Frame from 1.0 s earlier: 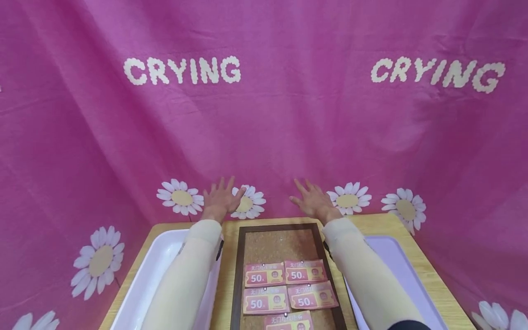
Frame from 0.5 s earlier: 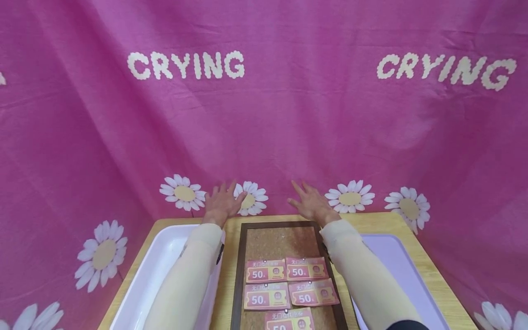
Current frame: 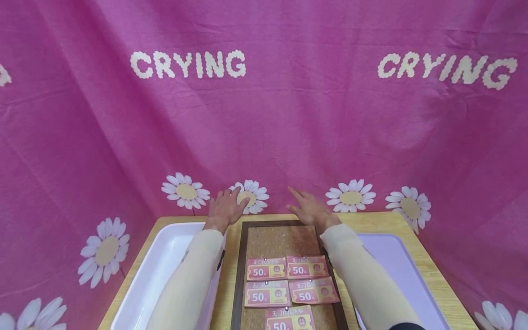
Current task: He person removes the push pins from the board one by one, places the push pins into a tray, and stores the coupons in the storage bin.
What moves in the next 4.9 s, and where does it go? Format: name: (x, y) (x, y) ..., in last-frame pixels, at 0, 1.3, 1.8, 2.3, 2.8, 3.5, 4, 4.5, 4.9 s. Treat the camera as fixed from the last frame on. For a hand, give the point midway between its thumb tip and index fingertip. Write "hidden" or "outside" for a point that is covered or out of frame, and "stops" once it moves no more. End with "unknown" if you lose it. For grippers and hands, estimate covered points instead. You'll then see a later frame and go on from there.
left hand: (249, 191) (253, 205) (254, 211) (254, 218) (254, 225) (257, 234) (262, 244) (263, 252) (263, 255)
right hand: (290, 194) (285, 208) (284, 215) (283, 219) (281, 224) (277, 231) (278, 236) (276, 240) (274, 243)

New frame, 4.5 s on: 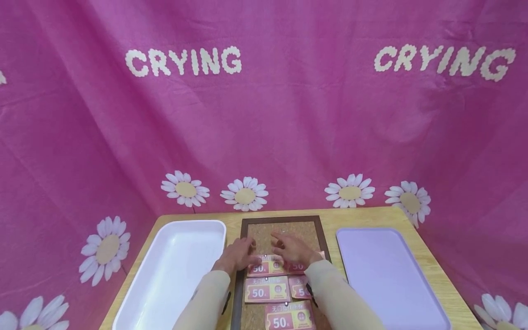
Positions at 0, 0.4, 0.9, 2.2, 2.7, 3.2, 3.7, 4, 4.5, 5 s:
right hand: (275, 236) (273, 239) (270, 248) stops

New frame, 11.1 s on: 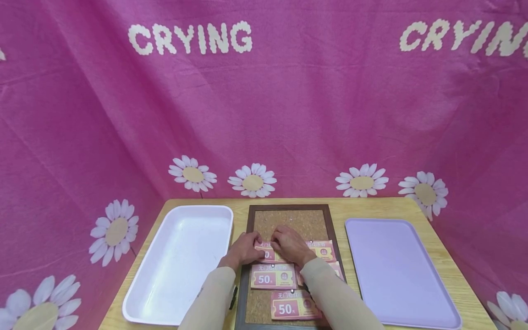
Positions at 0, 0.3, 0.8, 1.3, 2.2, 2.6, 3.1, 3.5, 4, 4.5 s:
pink and yellow 50 coupon: (272, 253) (272, 253) (272, 253) (273, 253) (273, 251) (273, 247) (272, 241) (271, 237) (268, 231) (265, 225)
small metal push pin: hidden hidden hidden hidden hidden (275, 232) (277, 230) (278, 226) (281, 225) (285, 223)
left hand: (266, 246) (266, 245) (266, 246) (266, 246) (264, 238) (264, 233) (261, 228) (260, 225) (256, 221) (252, 217)
right hand: (274, 239) (274, 239) (274, 239) (274, 239) (276, 236) (277, 231) (278, 228) (280, 225) (282, 224) (288, 221)

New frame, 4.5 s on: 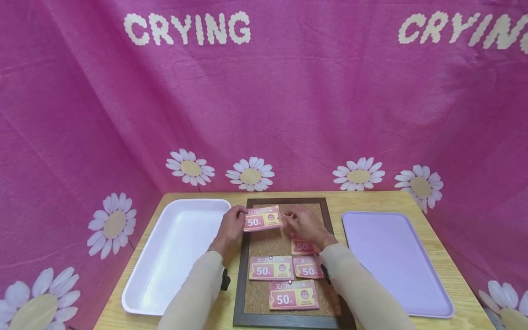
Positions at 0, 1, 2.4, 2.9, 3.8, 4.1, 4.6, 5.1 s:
pink and yellow 50 coupon: (263, 219) (244, 213) (210, 223) (208, 233) (209, 243) stops
small metal push pin: (283, 216) (294, 217) (319, 219) (331, 221) hidden hidden hidden hidden
left hand: (250, 211) (231, 208) (199, 217) (196, 226) (195, 237) stops
right hand: (286, 215) (296, 214) (321, 217) (331, 219) (339, 226) (343, 228) (348, 228) (350, 231)

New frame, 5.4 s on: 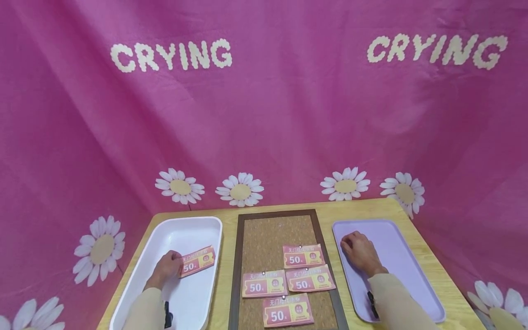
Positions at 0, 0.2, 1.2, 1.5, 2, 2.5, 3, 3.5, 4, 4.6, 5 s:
left hand: (188, 255) (189, 253) (204, 236) (211, 233) (220, 227) (228, 222) (236, 220) (248, 223) (259, 228) (269, 235) (275, 237)
right hand: (342, 238) (341, 238) (335, 233) (333, 233) (331, 233) (326, 233) (319, 232) (313, 232) (305, 234) stops

